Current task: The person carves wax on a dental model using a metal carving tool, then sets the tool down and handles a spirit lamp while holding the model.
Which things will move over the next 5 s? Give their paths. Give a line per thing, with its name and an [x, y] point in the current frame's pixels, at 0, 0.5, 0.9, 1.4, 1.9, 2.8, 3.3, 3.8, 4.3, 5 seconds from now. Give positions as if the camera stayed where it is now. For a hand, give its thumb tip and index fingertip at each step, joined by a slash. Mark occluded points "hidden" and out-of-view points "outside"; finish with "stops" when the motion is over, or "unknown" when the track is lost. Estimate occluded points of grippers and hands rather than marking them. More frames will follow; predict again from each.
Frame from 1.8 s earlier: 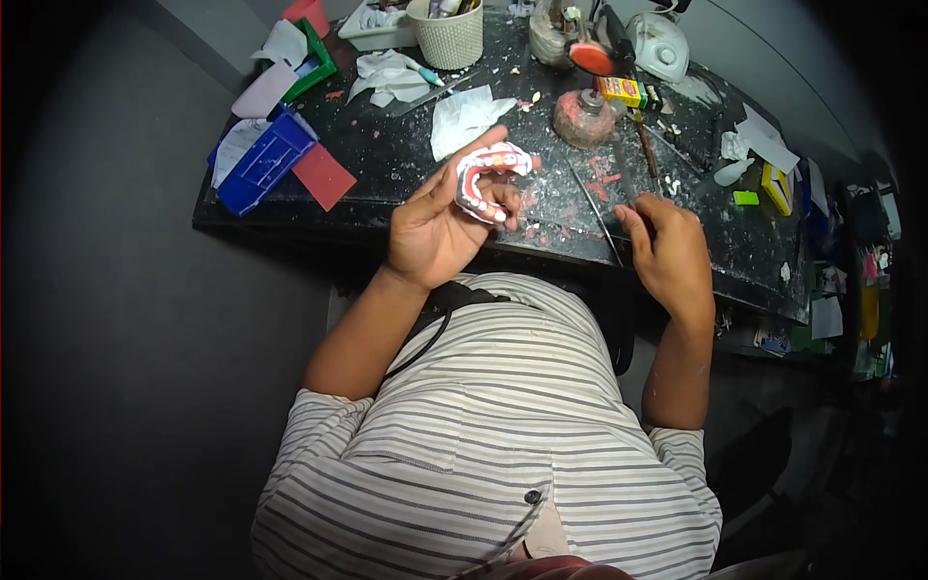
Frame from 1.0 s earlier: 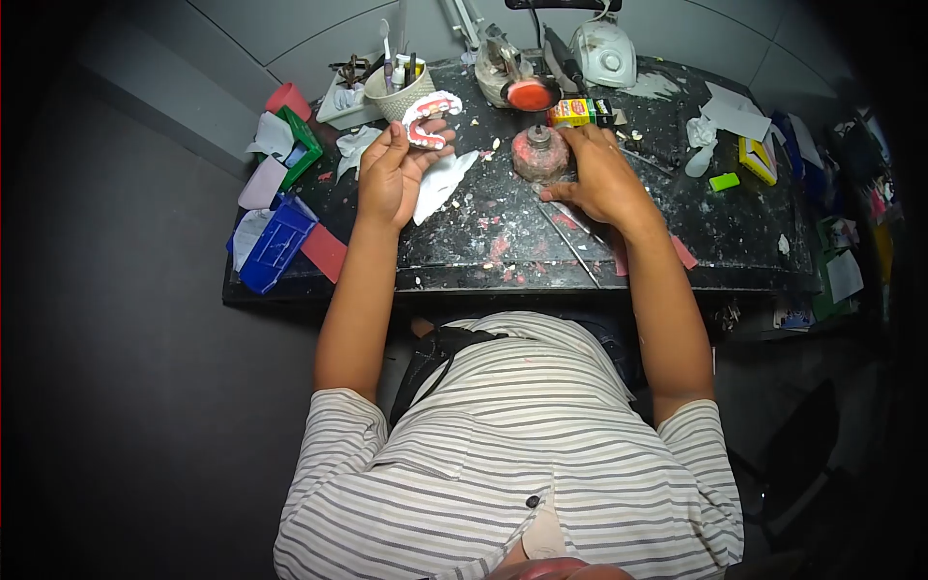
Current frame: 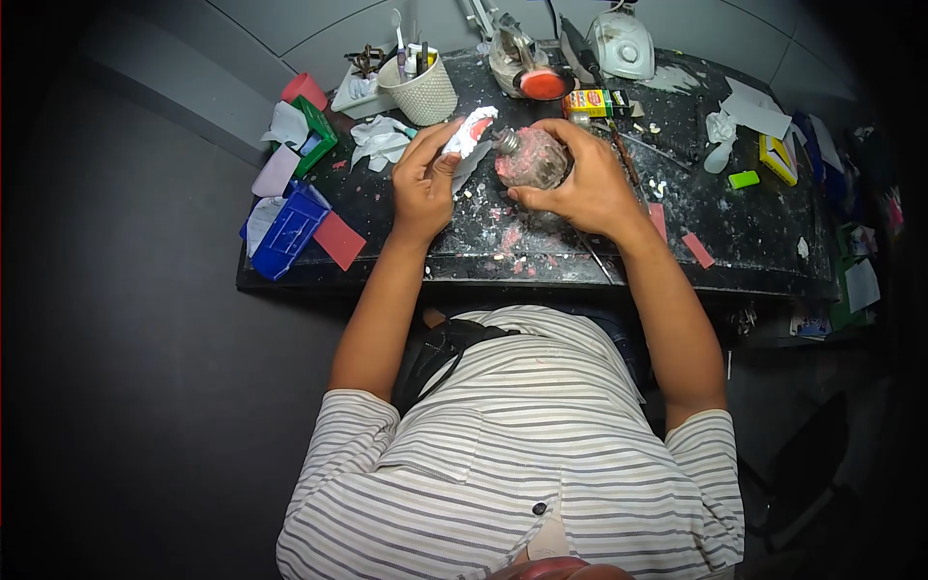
left hand: [460, 148]/[460, 122] [461, 149]/[460, 123] [458, 147]/[460, 123] [459, 149]/[458, 123] [463, 150]/[462, 126] [471, 154]/[464, 125] [473, 157]/[466, 126] [442, 143]/[450, 124] [447, 144]/[457, 125] [449, 145]/[459, 126]
right hand: [518, 193]/[537, 131] [517, 192]/[541, 135] [516, 192]/[540, 136] [513, 197]/[538, 141] [513, 199]/[534, 143] [511, 204]/[531, 149] [513, 191]/[543, 141] [512, 184]/[542, 139] [505, 194]/[530, 144] [506, 192]/[530, 141]

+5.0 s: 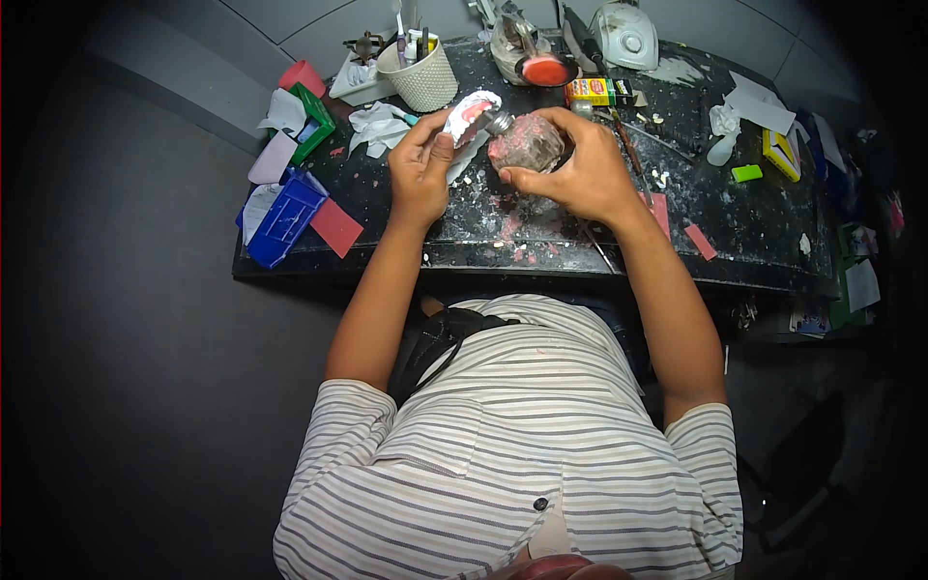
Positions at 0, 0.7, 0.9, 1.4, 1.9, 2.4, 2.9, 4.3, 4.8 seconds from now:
left hand: [449, 130]/[459, 111] [450, 131]/[461, 113] [452, 131]/[461, 113] [460, 134]/[466, 113] [458, 133]/[462, 113] [439, 126]/[458, 113] [441, 127]/[460, 115] [470, 140]/[465, 110] [473, 144]/[447, 101]

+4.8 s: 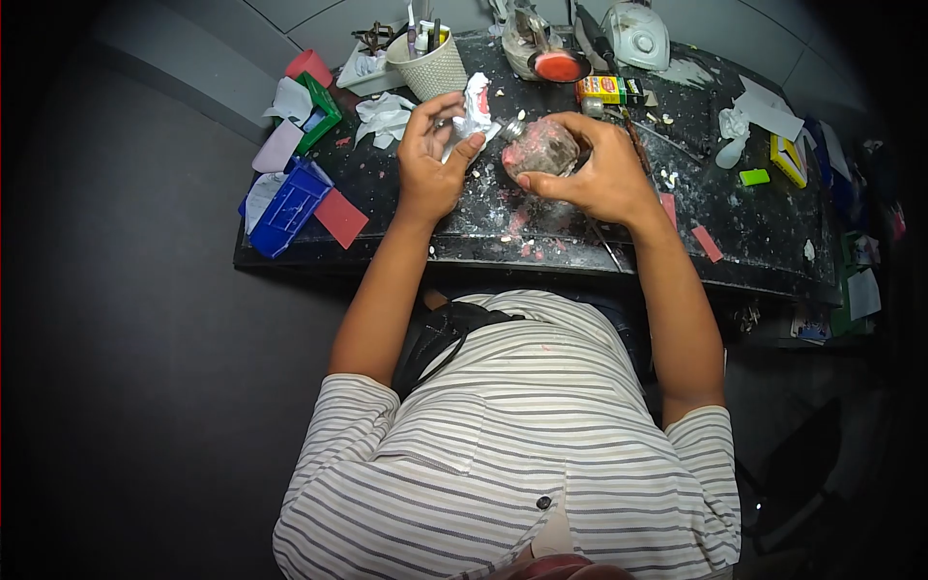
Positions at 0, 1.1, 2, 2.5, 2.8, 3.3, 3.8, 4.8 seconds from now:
white dental model with pink wax: [476, 107] [476, 110] [482, 118] [470, 126] [471, 124] [476, 125] [479, 125] [471, 160]
wax-spattered glass spirit lamp: [541, 151] [537, 156] [544, 153] [558, 130] [544, 143] [532, 153] [530, 152] [537, 160]
left hand: [483, 137]/[459, 93] [485, 146]/[462, 91] [497, 151]/[469, 101] [429, 122]/[469, 110] [430, 126]/[468, 106] [437, 130]/[472, 106] [444, 135]/[477, 106] [452, 123]/[475, 135]
right hand: [526, 182]/[546, 135] [525, 191]/[542, 134] [532, 188]/[550, 129] [540, 159]/[562, 119] [529, 174]/[549, 121] [519, 189]/[538, 133] [518, 187]/[537, 133] [533, 193]/[543, 127]

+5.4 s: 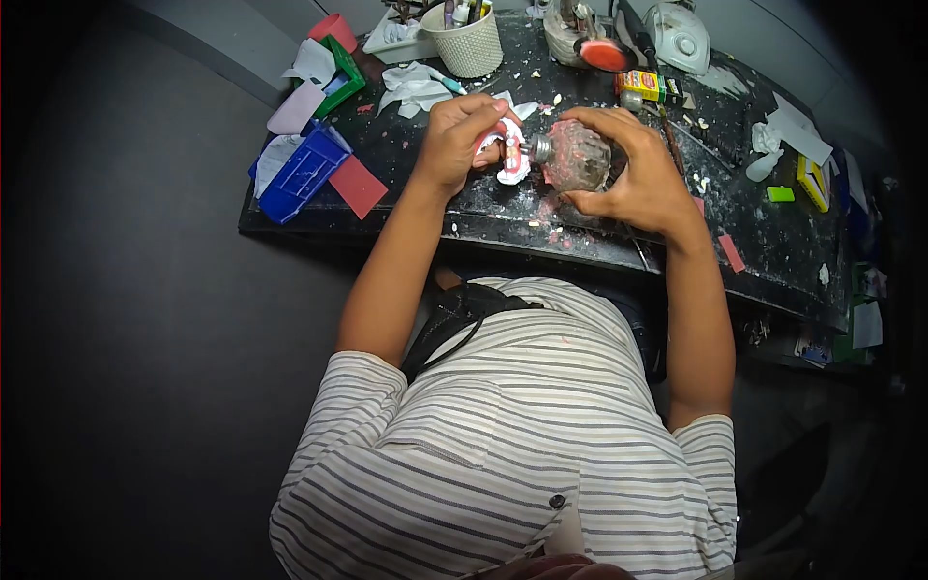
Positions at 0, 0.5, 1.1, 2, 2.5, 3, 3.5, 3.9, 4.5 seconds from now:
white dental model with pink wax: [506, 149] [499, 157] [497, 160] [489, 135] [518, 104] [521, 105] [520, 89] [526, 89] [519, 83]
wax-spattered glass spirit lamp: [576, 157] [579, 147] [571, 161] [598, 132] [586, 137] [587, 135] [595, 125] [589, 129] [606, 114]
left hand: [499, 103]/[515, 122] [494, 110]/[510, 128] [491, 112]/[508, 133] [462, 94]/[489, 106] [490, 101]/[500, 89] [492, 102]/[501, 90] [516, 116]/[492, 81] [523, 123]/[501, 86] [501, 108]/[488, 82]
right hand: [582, 191]/[573, 115] [577, 182]/[582, 105] [573, 198]/[563, 121] [580, 171]/[594, 98] [573, 172]/[591, 103] [571, 170]/[592, 101] [575, 155]/[605, 94] [569, 162]/[596, 99] [581, 139]/[617, 92]

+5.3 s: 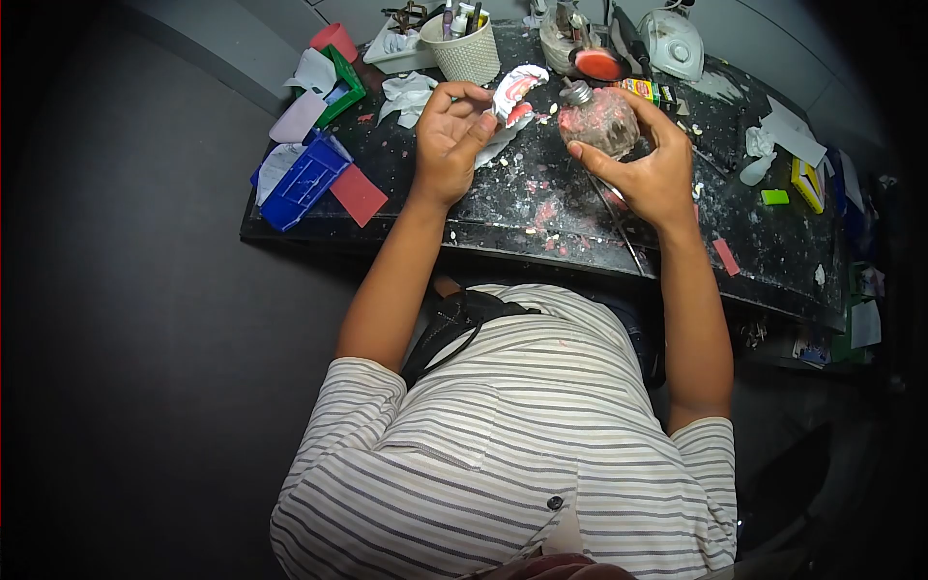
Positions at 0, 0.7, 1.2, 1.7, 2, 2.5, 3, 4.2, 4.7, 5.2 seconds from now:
white dental model with pink wax: [518, 94] [529, 100] [529, 101] [530, 101] [531, 102] [499, 87] [510, 166] [512, 125] stops
wax-spattered glass spirit lamp: [597, 123] [584, 134] [589, 130] [578, 144] [585, 138] [595, 137] [596, 140] [567, 162] [569, 165] [569, 156]
left hand: [493, 118]/[481, 93] [511, 128]/[497, 99] [512, 128]/[502, 103] [517, 128]/[504, 105] [519, 130]/[507, 109] [489, 113]/[467, 84] [521, 242]/[454, 162] [506, 154]/[493, 112] stops
right hand: [576, 149]/[606, 99] [564, 168]/[593, 109] [569, 158]/[599, 106] [561, 174]/[585, 116] [565, 169]/[591, 116] [578, 162]/[607, 118] [582, 164]/[613, 121] [559, 195]/[566, 122] [562, 200]/[567, 125] [557, 192]/[569, 123]

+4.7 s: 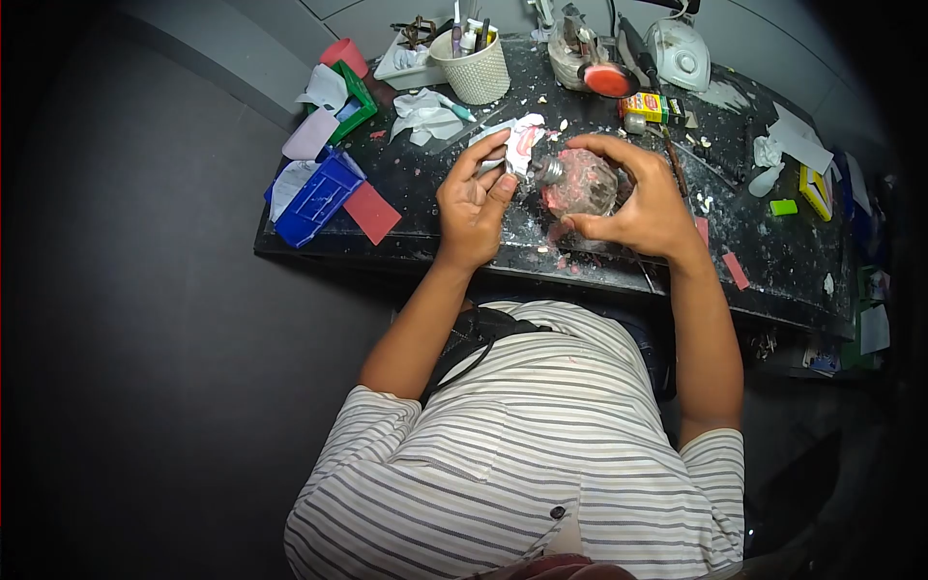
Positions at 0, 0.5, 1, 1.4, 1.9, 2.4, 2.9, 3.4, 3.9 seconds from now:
wax-spattered glass spirit lamp: [580, 184] [579, 175] [584, 171] [604, 157] [597, 159] [581, 179] [577, 178] [604, 147] [580, 171]
left hand: [515, 174]/[503, 134] [518, 176]/[506, 136] [515, 175]/[503, 135] [507, 172]/[494, 130] [506, 169]/[494, 130] [498, 162]/[494, 127] [504, 167]/[509, 138] [497, 164]/[488, 126] [506, 170]/[500, 131]
right hand: [573, 219]/[577, 144] [568, 212]/[579, 142] [568, 208]/[583, 143] [591, 179]/[621, 133] [586, 188]/[610, 122] [576, 217]/[578, 140] [571, 217]/[577, 141] [583, 179]/[608, 123] [564, 213]/[578, 138]

